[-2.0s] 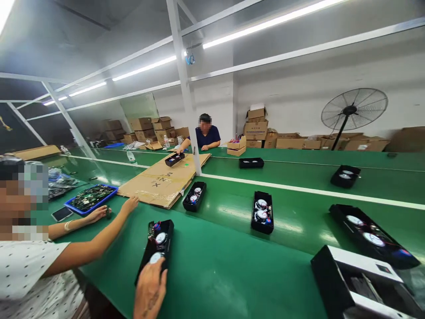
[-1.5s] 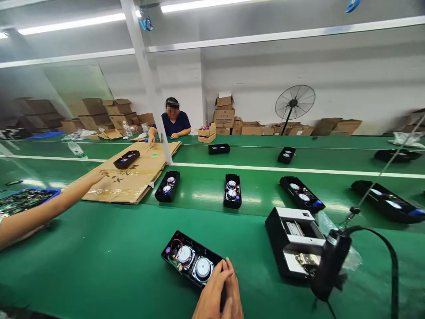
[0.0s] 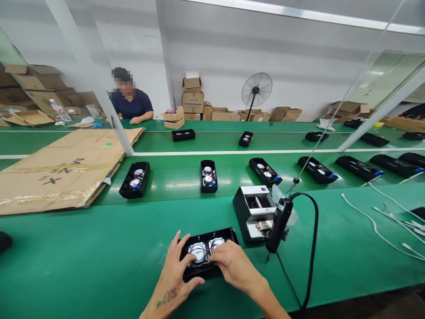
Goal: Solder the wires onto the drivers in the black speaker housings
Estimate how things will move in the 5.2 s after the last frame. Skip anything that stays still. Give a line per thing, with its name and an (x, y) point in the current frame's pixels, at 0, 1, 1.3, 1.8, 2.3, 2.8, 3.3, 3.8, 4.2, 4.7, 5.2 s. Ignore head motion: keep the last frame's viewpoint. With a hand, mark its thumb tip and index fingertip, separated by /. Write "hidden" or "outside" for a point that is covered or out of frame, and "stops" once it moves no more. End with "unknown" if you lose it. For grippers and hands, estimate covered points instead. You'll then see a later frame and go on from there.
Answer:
black speaker housing with two drivers: (207, 253) (207, 249) (210, 241) (207, 238) (207, 240) (210, 253) (209, 250) (212, 247) stops
black corded electric screwdriver: (279, 226) (279, 226) (279, 226) (279, 226) (279, 226) (281, 221) (290, 237) (288, 221) (271, 244) (312, 232) (285, 226)
left hand: (197, 274)/(195, 261) (190, 269)/(201, 259) (195, 268)/(195, 259) (198, 257)/(189, 249) (198, 257)/(188, 250) (197, 269)/(196, 269) (200, 265)/(199, 265) (201, 262)/(200, 262) (205, 264)/(202, 265) (203, 261)/(201, 265) (206, 264)/(201, 264)
right hand: (216, 260)/(205, 264) (205, 278)/(199, 270) (204, 263)/(197, 257) (200, 258)/(195, 244) (201, 254)/(196, 243) (271, 224)/(287, 221) (277, 227)/(281, 229) (268, 215)/(274, 221) (246, 240)/(247, 231) (287, 216)/(295, 221) (268, 217)/(273, 216)

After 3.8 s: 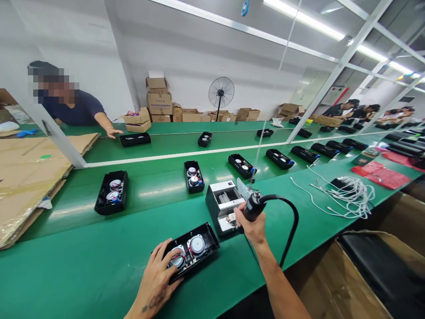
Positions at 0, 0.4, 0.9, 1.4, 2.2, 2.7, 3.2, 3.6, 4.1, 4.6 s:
black corded electric screwdriver: (251, 210) (236, 235) (267, 216) (248, 215) (256, 201) (245, 199) (269, 205) (255, 207) (264, 215) (255, 211)
right hand: (234, 209)/(240, 213) (213, 239)/(214, 229) (247, 207)/(255, 209) (233, 211)/(239, 209) (241, 194)/(246, 193) (229, 194)/(235, 198) (251, 197)/(258, 196) (238, 203)/(243, 202) (245, 210)/(251, 207) (238, 206)/(243, 203)

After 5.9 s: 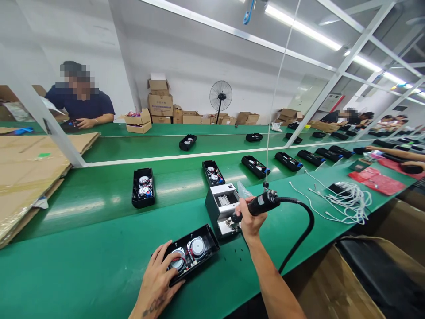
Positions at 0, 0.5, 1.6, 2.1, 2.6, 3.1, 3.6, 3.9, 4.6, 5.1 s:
black corded electric screwdriver: (256, 206) (256, 206) (250, 215) (274, 220) (254, 213) (266, 212) (256, 209) (253, 207) (254, 208) (266, 213)
right hand: (240, 199)/(245, 203) (240, 199)/(247, 201) (235, 212)/(239, 208) (253, 211)/(260, 213) (238, 209)/(242, 207) (251, 204)/(256, 202) (239, 201)/(245, 205) (236, 200)/(242, 203) (236, 201)/(243, 204) (249, 204)/(255, 202)

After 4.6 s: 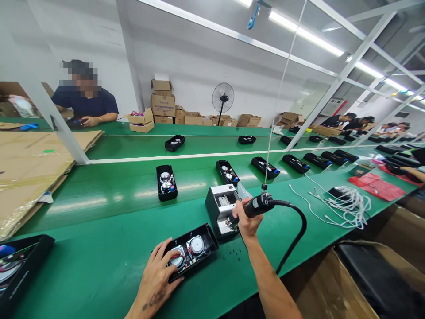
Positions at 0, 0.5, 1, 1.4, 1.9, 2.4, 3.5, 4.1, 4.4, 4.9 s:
black speaker housing with two drivers: (187, 252) (187, 252) (187, 252) (187, 252) (188, 252) (181, 256) (176, 258) stops
black corded electric screwdriver: (253, 208) (264, 213) (255, 220) (270, 217) (253, 216) (263, 228) (261, 241) (275, 253) (280, 250) (288, 246)
left hand: (179, 271)/(176, 273) (180, 269)/(176, 274) (178, 270)/(175, 274) (178, 270)/(175, 274) (178, 270)/(176, 274) (169, 274)/(167, 278) (219, 263)/(225, 264) (225, 274)/(225, 277) unknown
right hand: (235, 201)/(242, 204) (248, 205)/(254, 203) (239, 216)/(243, 210) (251, 208)/(258, 210) (237, 212)/(242, 210) (248, 222)/(253, 219) (245, 235)/(251, 230) (259, 245)/(262, 238) unknown

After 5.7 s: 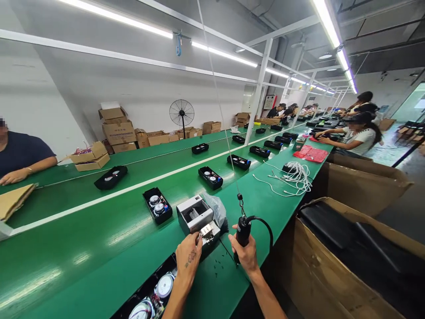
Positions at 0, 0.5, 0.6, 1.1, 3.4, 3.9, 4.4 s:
left hand: (197, 237)/(200, 237) (198, 241)/(202, 235) (209, 252)/(212, 245) (203, 250)/(206, 246) (199, 236)/(203, 237) (203, 238)/(208, 237) (201, 233)/(207, 237)
right hand: (228, 234)/(231, 229) (233, 232)/(235, 227) (238, 229)/(238, 224) (228, 231)/(231, 228) (226, 237)/(228, 231) stops

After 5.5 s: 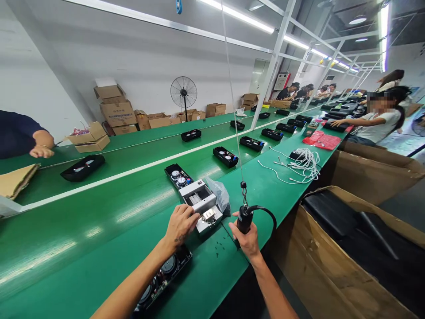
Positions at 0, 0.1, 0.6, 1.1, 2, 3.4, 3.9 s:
black corded electric screwdriver: (244, 224) (244, 224) (244, 224) (241, 224) (214, 195) (241, 214) (243, 218)
left hand: (198, 217)/(200, 220) (199, 228)/(201, 225) (202, 227)/(204, 219) (216, 234)/(212, 219) (195, 307)/(202, 299) (200, 256)/(203, 253) (200, 259)/(205, 258)
right hand: (229, 223)/(231, 217) (229, 223)/(231, 217) (230, 224)/(231, 217) (227, 224)/(230, 217) (197, 196)/(205, 196) (231, 208)/(234, 206) (233, 213)/(235, 209)

